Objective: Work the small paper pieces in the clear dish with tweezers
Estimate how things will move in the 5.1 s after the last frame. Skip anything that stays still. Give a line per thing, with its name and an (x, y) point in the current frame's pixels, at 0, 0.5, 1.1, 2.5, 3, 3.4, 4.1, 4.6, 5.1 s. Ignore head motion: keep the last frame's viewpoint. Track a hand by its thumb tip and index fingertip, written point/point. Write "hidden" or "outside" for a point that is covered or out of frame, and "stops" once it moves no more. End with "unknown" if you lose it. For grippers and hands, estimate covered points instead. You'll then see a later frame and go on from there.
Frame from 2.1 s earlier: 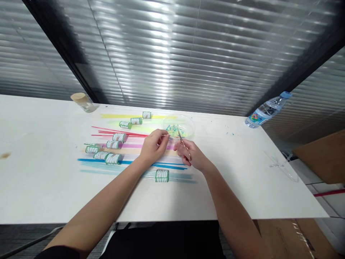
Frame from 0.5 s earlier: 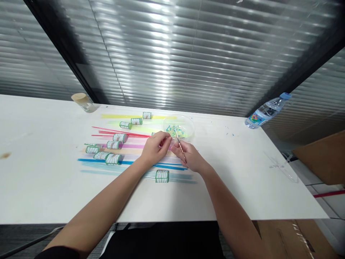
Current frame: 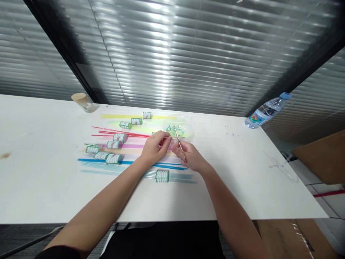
right hand: (171, 148)/(178, 153) (171, 146)/(178, 152) (174, 140)/(184, 150) (173, 143)/(181, 152) (172, 143)/(184, 151) (173, 143)/(183, 151) (174, 143)/(183, 151) (173, 143)/(183, 151) (172, 146)/(180, 153)

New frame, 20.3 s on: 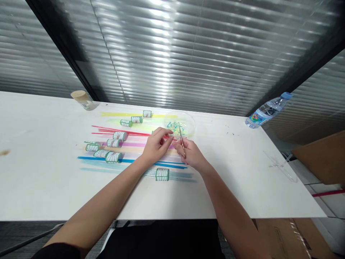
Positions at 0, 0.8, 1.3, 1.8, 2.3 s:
small metal scissors: (182, 141) (184, 140) (200, 134) (199, 133) (195, 135)
left hand: (173, 137)/(173, 135) (172, 136)/(172, 133) (168, 133)/(168, 134) (168, 134)/(168, 134) (167, 135)/(167, 129)
right hand: (171, 142)/(180, 149) (173, 143)/(183, 148) (190, 129)/(197, 138) (189, 133)/(195, 137) (187, 136)/(192, 140)

